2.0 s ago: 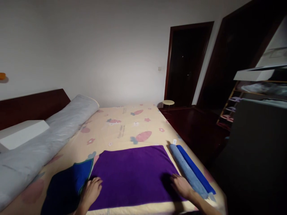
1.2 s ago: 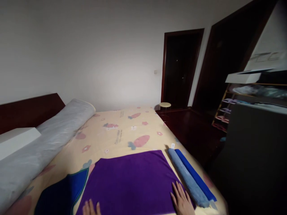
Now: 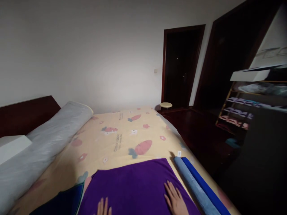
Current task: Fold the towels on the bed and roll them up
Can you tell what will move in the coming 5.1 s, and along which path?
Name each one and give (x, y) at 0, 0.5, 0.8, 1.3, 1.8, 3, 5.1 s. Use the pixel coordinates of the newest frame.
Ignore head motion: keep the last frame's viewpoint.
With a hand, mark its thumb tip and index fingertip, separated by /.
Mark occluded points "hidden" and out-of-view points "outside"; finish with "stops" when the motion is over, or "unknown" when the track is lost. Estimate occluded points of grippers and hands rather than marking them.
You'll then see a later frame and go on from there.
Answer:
right hand: (164, 197)/(163, 185) (141, 201)/(138, 188) (154, 172)/(154, 164) (159, 168)/(162, 161) (135, 189)/(135, 177) stops

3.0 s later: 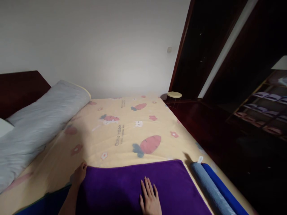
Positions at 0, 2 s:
left hand: (85, 166)/(86, 166) (123, 191)/(121, 178)

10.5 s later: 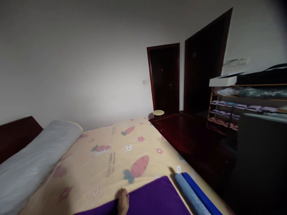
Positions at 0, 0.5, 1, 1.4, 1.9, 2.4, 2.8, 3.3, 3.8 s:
purple towel: (143, 206) outside outside outside outside outside outside outside outside

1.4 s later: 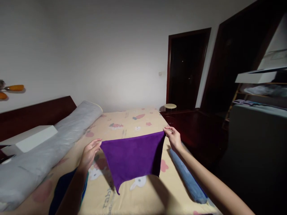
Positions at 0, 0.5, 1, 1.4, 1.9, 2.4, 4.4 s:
purple towel: (135, 158) (131, 161) (129, 159) (131, 158) (131, 160) (132, 157) (142, 177)
left hand: (102, 143)/(102, 141) (99, 148)/(99, 144) (97, 149)/(97, 146) (98, 151)/(98, 150) (99, 149)/(98, 149) (100, 146)/(99, 148) (119, 206)/(119, 210)
right hand: (163, 129)/(164, 130) (158, 135)/(158, 131) (155, 134)/(154, 133) (156, 132)/(157, 135) (156, 133)/(160, 138) (157, 133)/(161, 138) (171, 197)/(172, 200)

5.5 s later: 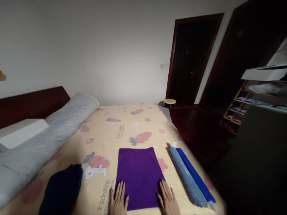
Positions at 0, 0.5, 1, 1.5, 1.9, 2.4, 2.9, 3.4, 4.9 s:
purple towel: (139, 177) (139, 172) (138, 166) (137, 162) (136, 161) (138, 162) (138, 164) (140, 170) (140, 175)
left hand: (125, 195)/(125, 184) (128, 187)/(129, 177) (130, 173)/(135, 166) (124, 161)/(123, 155) (129, 156)/(129, 150) (130, 155)/(129, 149) (126, 154)/(124, 148) (127, 153)/(124, 148) (123, 200)/(125, 189)
right hand: (157, 195)/(159, 182) (152, 181)/(151, 171) (139, 175)/(135, 168) (148, 155)/(150, 149) (142, 155)/(141, 149) (140, 157)/(141, 150) (149, 155)/(151, 148) unknown

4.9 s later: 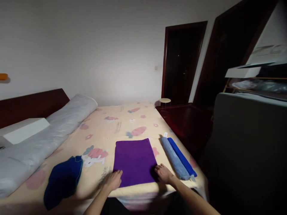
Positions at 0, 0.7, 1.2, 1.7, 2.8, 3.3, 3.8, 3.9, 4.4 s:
left hand: (120, 181)/(122, 173) (114, 191)/(120, 180) (111, 187)/(116, 186) (108, 184)/(112, 183) (116, 179)/(115, 181) (118, 178)/(120, 174) (129, 177)/(120, 173) (129, 176)/(120, 173) (125, 175)/(121, 174)
right hand: (158, 180)/(154, 172) (160, 180)/(156, 178) unknown

